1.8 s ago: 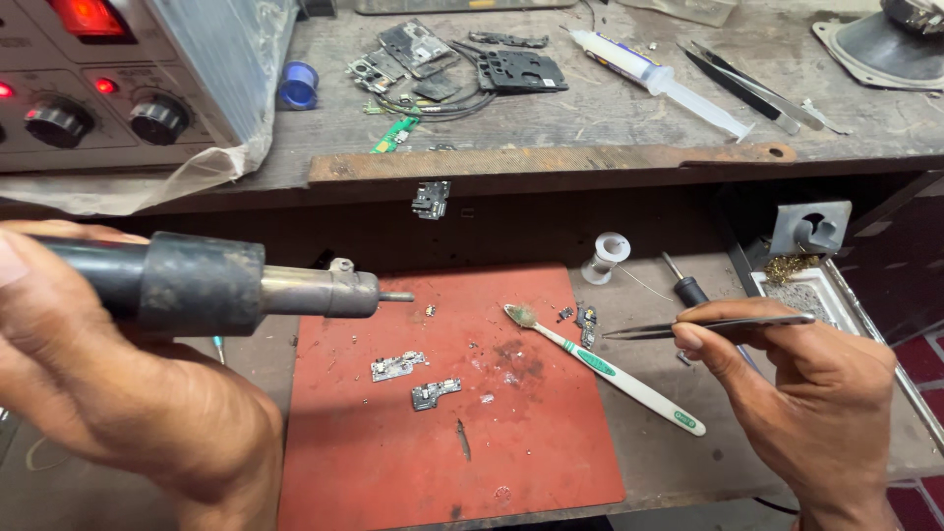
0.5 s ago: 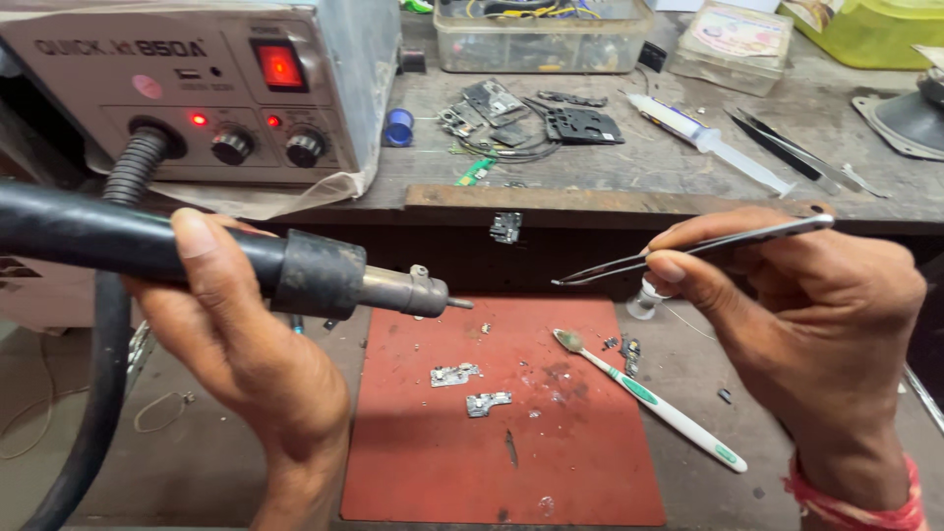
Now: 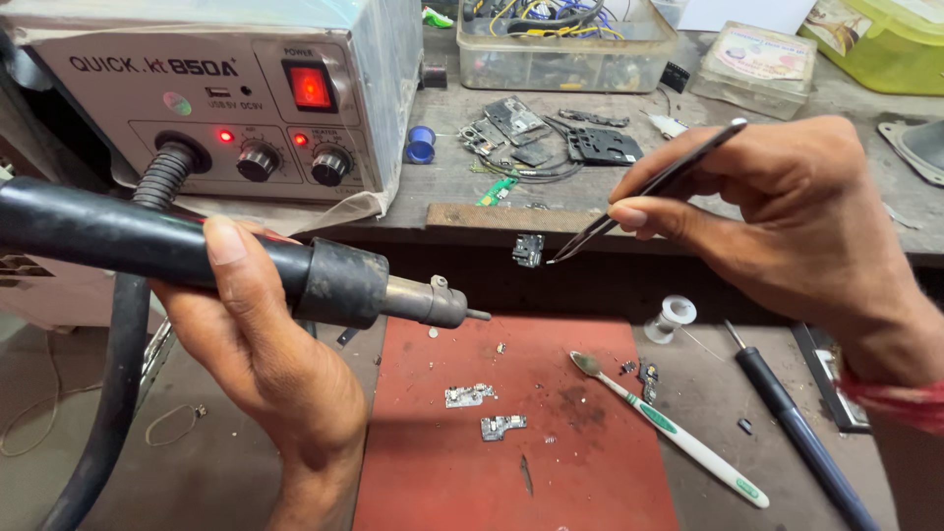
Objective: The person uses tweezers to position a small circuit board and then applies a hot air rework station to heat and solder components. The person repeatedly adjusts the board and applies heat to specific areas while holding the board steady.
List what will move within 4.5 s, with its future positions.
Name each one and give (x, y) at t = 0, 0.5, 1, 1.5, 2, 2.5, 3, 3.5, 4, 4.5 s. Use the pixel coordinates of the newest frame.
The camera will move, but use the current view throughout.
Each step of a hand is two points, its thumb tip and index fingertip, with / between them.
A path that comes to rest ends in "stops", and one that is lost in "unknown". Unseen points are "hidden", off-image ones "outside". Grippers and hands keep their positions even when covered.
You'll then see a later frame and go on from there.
black hot air gun with metal nozzle: (288, 274) (312, 240) (306, 218) (286, 206) (284, 205) (296, 186) (300, 193) stops
dark metal tweezers: (646, 192) (618, 161) (603, 148) (601, 149) (603, 147) (661, 138) (657, 181) (635, 185) (645, 181) (633, 178)
left hand: (217, 247)/(222, 218) (242, 204)/(255, 187) (235, 178)/(257, 180) (212, 176)/(240, 173) (207, 173)/(237, 174) (235, 151)/(247, 142) (236, 145)/(259, 145) (237, 147)/(255, 152) (231, 141)/(253, 144) (235, 143)/(259, 153)
right hand: (629, 211)/(632, 191) (606, 190)/(597, 171) (594, 180)/(583, 163) (597, 181)/(584, 166) (601, 175)/(583, 162) (661, 143)/(647, 146) (649, 193)/(647, 179) (626, 200)/(630, 186) (632, 197)/(636, 182) (619, 195)/(624, 176)

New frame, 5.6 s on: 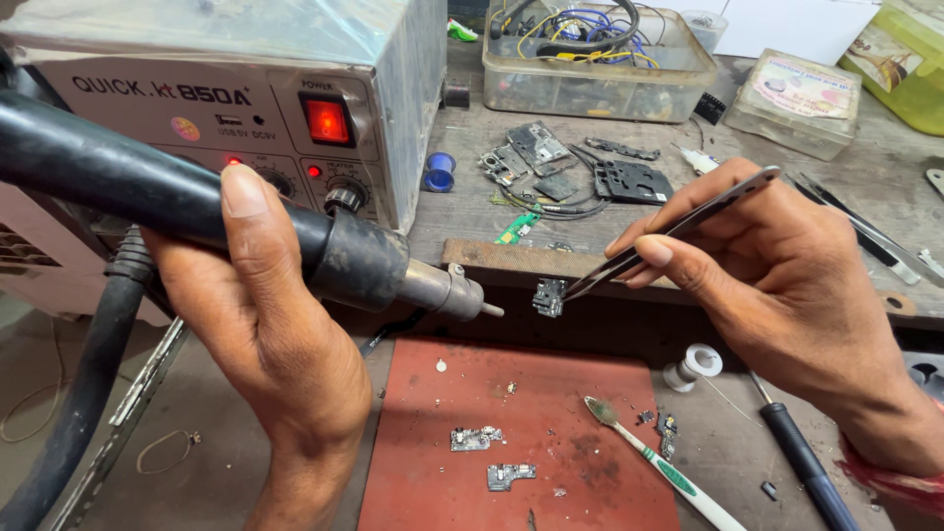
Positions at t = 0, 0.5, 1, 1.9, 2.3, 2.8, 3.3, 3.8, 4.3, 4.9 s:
dark metal tweezers: (671, 235) (696, 185) (706, 196) (692, 250) (684, 248) (678, 250) (685, 250) (687, 265) (683, 261) (689, 257)
right hand: (654, 249)/(660, 228) (666, 204)/(672, 184) (660, 237)/(654, 223) (629, 288)/(621, 266) (621, 282)/(613, 268) (617, 287)/(608, 275) (623, 289)/(615, 273) (623, 299)/(618, 284) (620, 297)/(611, 283) (624, 291)/(619, 276)

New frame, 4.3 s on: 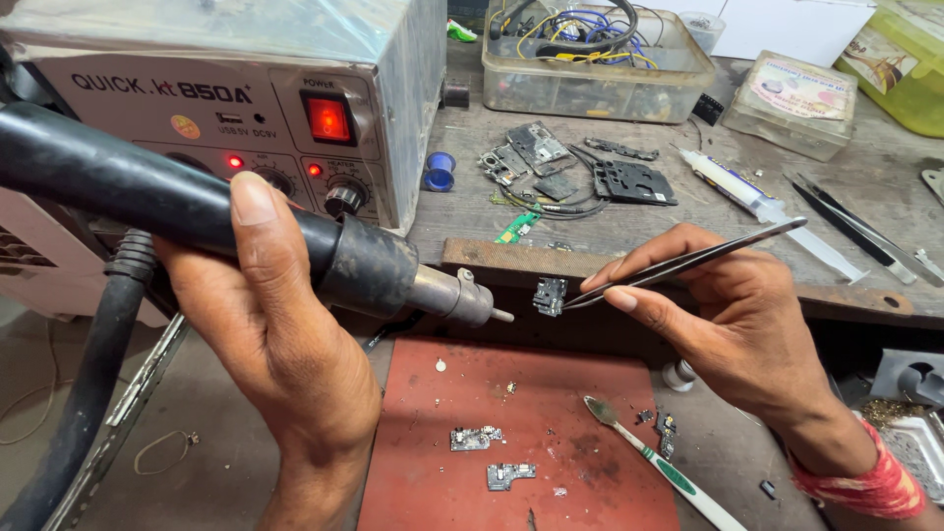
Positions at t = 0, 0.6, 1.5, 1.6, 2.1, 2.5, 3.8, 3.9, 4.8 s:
left hand: (248, 201)/(271, 207) (238, 200)/(271, 208) (238, 203)/(267, 209) (235, 200)/(270, 211) (236, 202)/(267, 213) (235, 207)/(265, 216) (228, 207)/(267, 222) (230, 206)/(268, 220) (230, 215)/(260, 221)

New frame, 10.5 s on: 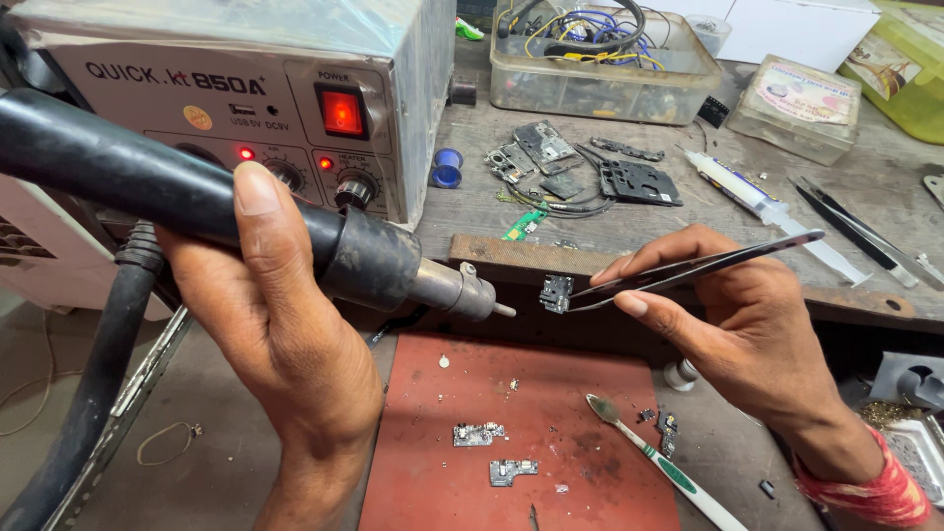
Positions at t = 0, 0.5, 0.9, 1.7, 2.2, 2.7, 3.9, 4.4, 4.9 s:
dark metal tweezers: (695, 267) (703, 266) (691, 251) (686, 251) (690, 249) stops
right hand: (627, 304)/(625, 279) (635, 294)/(635, 276) (623, 287)/(623, 273) (619, 287)/(616, 274) (623, 284)/(622, 270) (627, 285)/(624, 270) (624, 290)/(622, 274) (623, 289)/(621, 276) (624, 280)/(622, 265)

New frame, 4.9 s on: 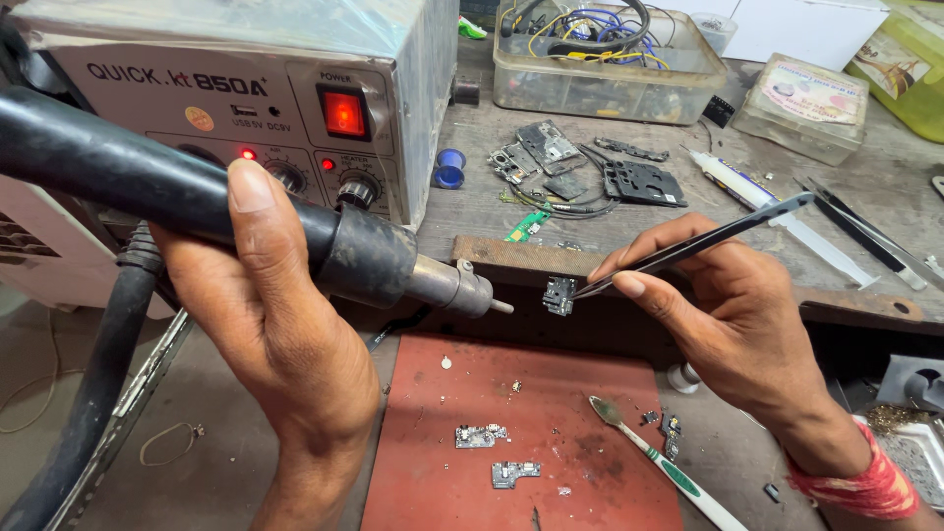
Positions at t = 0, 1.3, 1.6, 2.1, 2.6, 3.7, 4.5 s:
black hot air gun with metal nozzle: (314, 240) (422, 93) (491, 85) (552, 90) (573, 93) (584, 106) (564, 103)
dark metal tweezers: (693, 246) (734, 234) (743, 249) (745, 263) (735, 272) (744, 287) (746, 279)
left hand: (244, 190)/(275, 203) (401, 33)/(396, 16) (518, 14)/(506, 27) (588, 15)/(551, 54) (618, 35)/(580, 23) (632, 61)/(583, 40) (620, 36)/(564, 36)
right hand: (627, 282)/(625, 267) (661, 262)/(659, 243) (670, 279)/(665, 259) (674, 296)/(669, 276) (666, 306)/(664, 283) (672, 312)/(677, 292) (674, 304)/(681, 279)

